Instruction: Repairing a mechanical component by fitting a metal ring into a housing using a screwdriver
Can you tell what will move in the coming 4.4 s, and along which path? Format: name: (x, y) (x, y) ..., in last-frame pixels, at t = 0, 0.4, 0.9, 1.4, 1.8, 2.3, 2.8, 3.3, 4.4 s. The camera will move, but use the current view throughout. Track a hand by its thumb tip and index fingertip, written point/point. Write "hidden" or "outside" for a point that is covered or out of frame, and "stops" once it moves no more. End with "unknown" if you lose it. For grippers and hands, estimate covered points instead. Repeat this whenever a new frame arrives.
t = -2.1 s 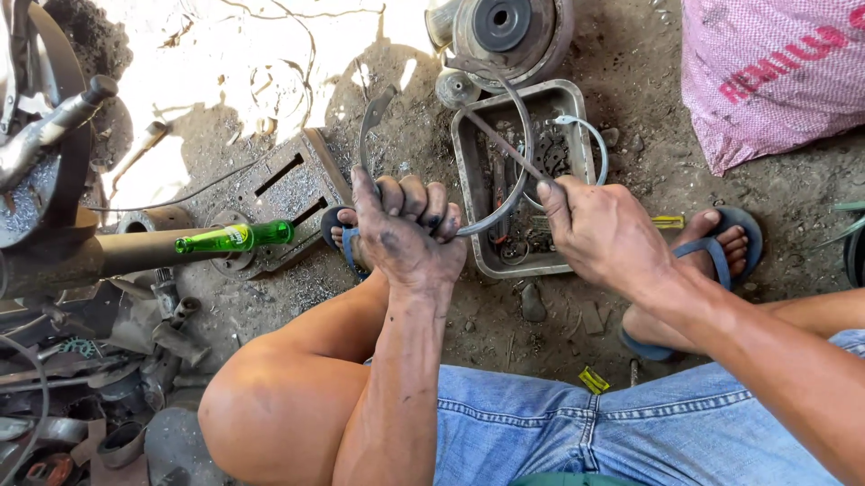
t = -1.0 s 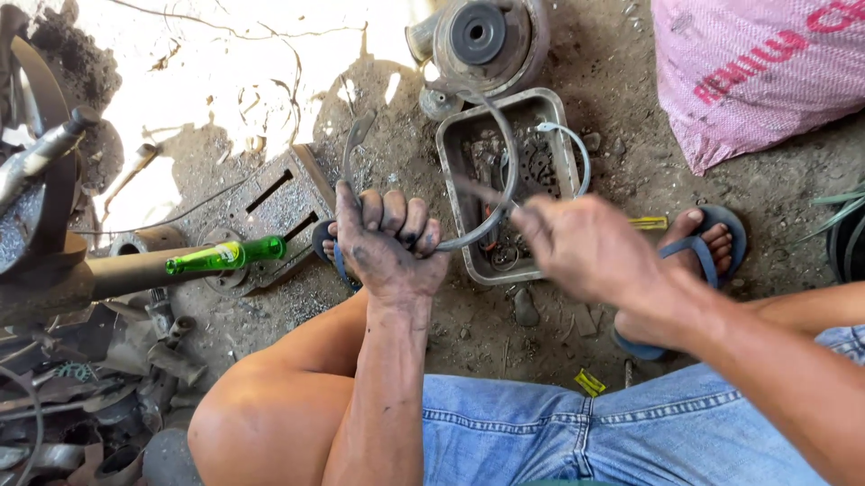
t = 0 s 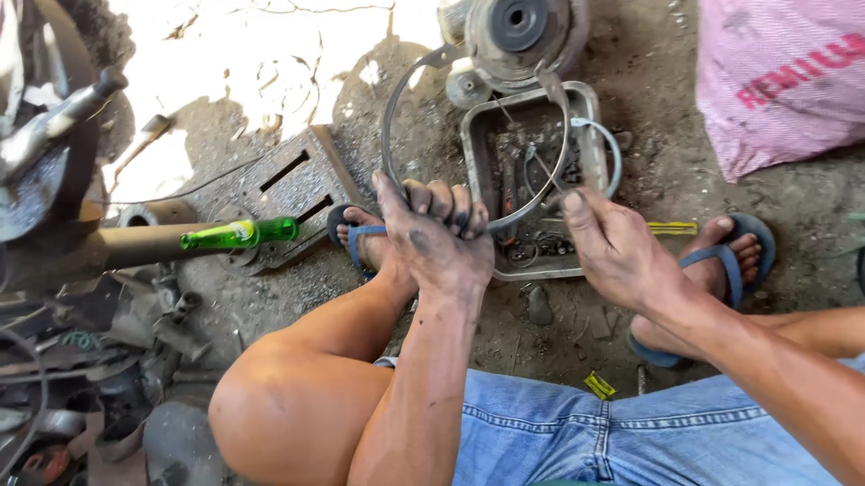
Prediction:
large open metal ring: (476, 142) (475, 145) (475, 143) (490, 152) (511, 173) (511, 191) (507, 193) (543, 190) (553, 197)
long flat metal blade tool: (568, 196) (562, 184) (563, 190) (625, 183) (654, 179) (710, 153) (724, 125) (549, 194) (553, 191)
left hand: (369, 173)/(421, 213) (382, 170)/(422, 215) (370, 160)/(406, 213) (380, 154)/(412, 211) (405, 153)/(427, 211) (418, 153)/(425, 210) (412, 160)/(422, 211) (471, 178)/(498, 232) (475, 190)/(500, 249)
right hand: (572, 199)/(567, 221) (566, 186)/(575, 235) (566, 196)/(595, 247) (592, 187)/(616, 196) (620, 191)/(618, 185) (648, 171)/(669, 158) (683, 130)/(688, 135) (554, 173)/(539, 213) (559, 177)/(546, 205)

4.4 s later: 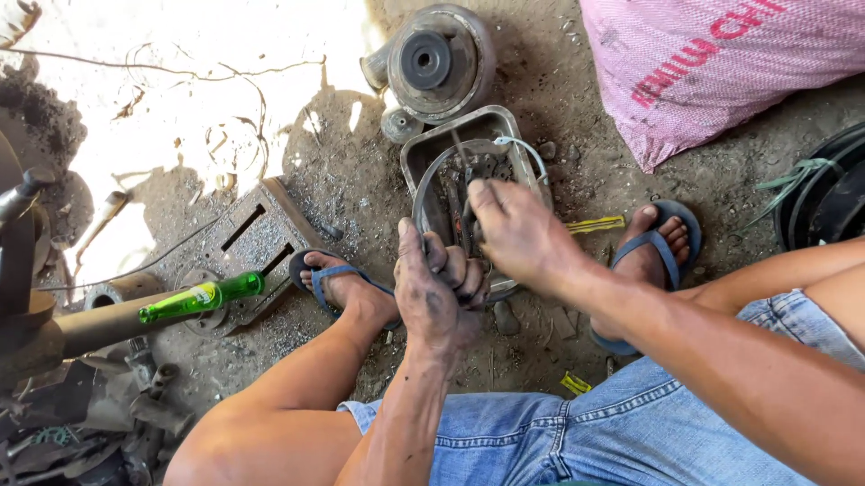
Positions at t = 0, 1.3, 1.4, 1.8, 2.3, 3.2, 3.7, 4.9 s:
large open metal ring: (470, 216) (475, 215) (466, 212) (468, 207) (457, 202) (442, 209) (431, 212) (241, 306)
long flat metal blade tool: (476, 209) (544, 181) (535, 197) (489, 219) (490, 223) (531, 196) (563, 154) (590, 66)
left hand: (400, 221)/(431, 272) (429, 238)/(465, 287) (425, 237)/(464, 281) (431, 237)/(468, 283) (420, 226)/(464, 270) (393, 222)/(438, 264) (393, 224)/(438, 253) (331, 277)/(313, 267)
right hand: (476, 196)/(474, 223) (536, 150)/(527, 179) (510, 171)/(520, 197) (479, 227)/(487, 174) (472, 221)/(481, 182) (514, 180)/(527, 156) (546, 152)/(552, 153) (518, 38)/(529, 61)

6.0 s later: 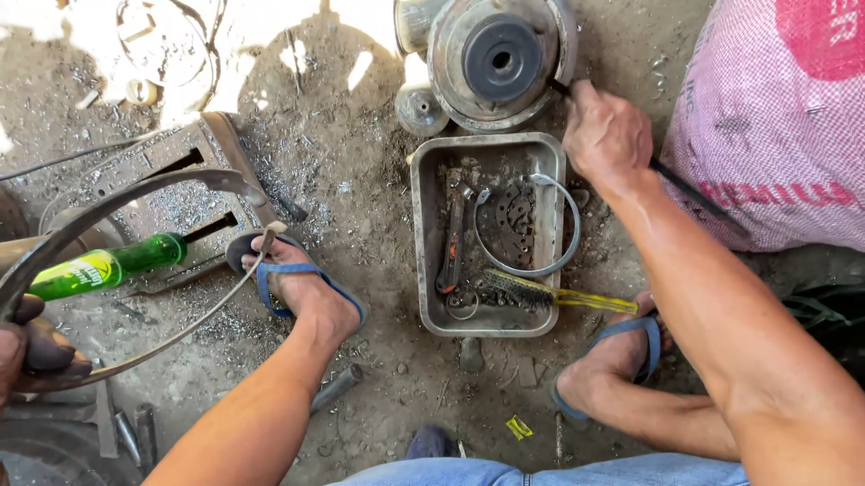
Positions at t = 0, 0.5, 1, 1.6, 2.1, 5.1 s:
large open metal ring: (132, 277) (212, 248) (302, 245) (313, 233) (303, 212) (428, 256)
long flat metal blade tool: (651, 159) (606, 42) (603, 108) (640, 139) (685, 175) hidden
round metal cover with black pulley: (497, 62) (497, 62) (487, 62) (483, 62) (484, 175) (493, 193)
left hand: (294, 261)/(259, 240) (161, 300)/(165, 293) (157, 372)/(164, 376) (125, 383)/(99, 426) (79, 402)/(56, 443) (297, 285)/(272, 253)
right hand: (584, 95)/(579, 125) (548, 49)/(582, 23) (459, 90)/outside (473, 103)/outside (491, 221)/(494, 123) unknown

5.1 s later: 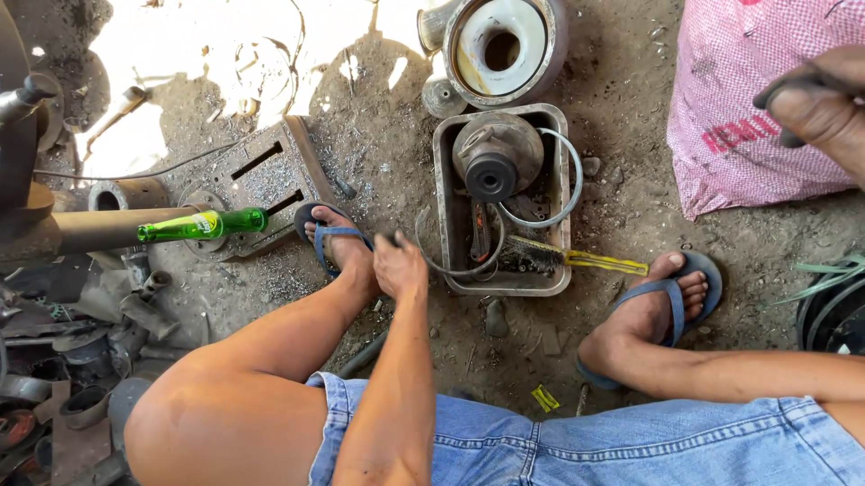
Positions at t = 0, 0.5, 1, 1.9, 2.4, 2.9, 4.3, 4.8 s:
large open metal ring: (459, 236) (465, 273) stops
long flat metal blade tool: hidden hidden (811, 255) (722, 144) (713, 246) (620, 177) (584, 294) (584, 300)
round metal pump housing with spout: (503, 49) (503, 49) (528, 9) (498, 179) (470, 184) (469, 167) (465, 190) (461, 186)
left hand: (342, 247)/(323, 219) (445, 71)/(428, 89) outside/(479, 20) (450, 222)/(458, 213) (437, 205)/(444, 200) (422, 184)/(410, 173) (405, 151)/(415, 159) (411, 146)/(419, 150)

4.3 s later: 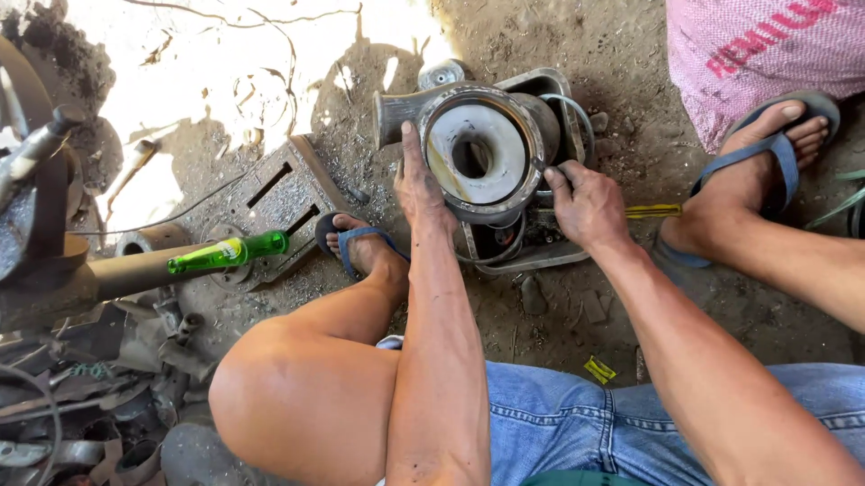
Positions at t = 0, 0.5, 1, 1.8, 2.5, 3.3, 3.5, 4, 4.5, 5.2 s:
long flat metal blade tool: (615, 240) (616, 245) (633, 230) (630, 232) (618, 238) (618, 247) (625, 246) (626, 246) (624, 252) (621, 252)
right hand: (552, 171)/(552, 182) (539, 198)/(549, 202) (552, 172)/(547, 176) (547, 183)/(548, 186) (545, 182)/(544, 183) (552, 181)/(550, 186) (550, 186)/(552, 187) (546, 196)/(546, 199) stops

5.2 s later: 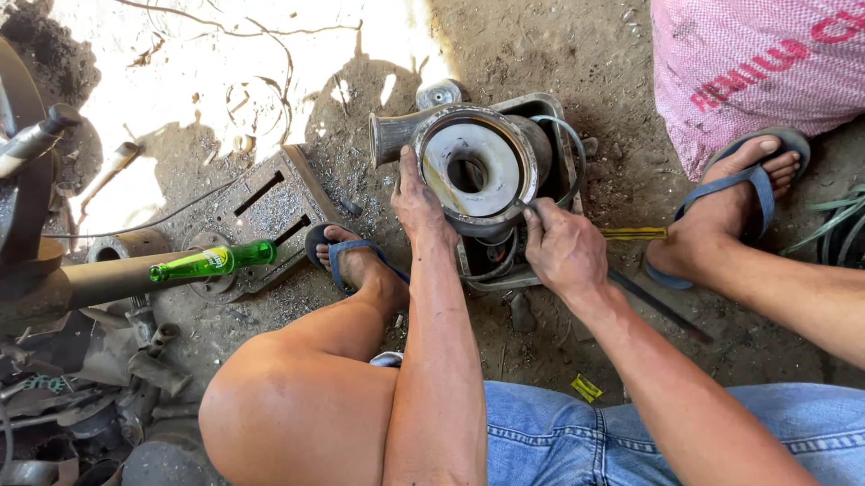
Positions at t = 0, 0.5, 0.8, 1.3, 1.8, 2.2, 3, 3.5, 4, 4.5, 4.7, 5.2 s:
long flat metal blade tool: (612, 274) (610, 279) (612, 278) (609, 278) (610, 281) (612, 287) (612, 290) (619, 287) (616, 291) (612, 292) stops
left hand: (411, 135)/(419, 148) (417, 143)/(421, 144) (419, 139)/(424, 149) (422, 137)/(427, 151) (422, 144)/(428, 157) (415, 142)/(422, 155) (417, 146)/(424, 160) (417, 151)/(422, 168) (420, 150)/(424, 166) (414, 149)/(421, 162) (418, 146)/(420, 160) (418, 142)/(416, 163)

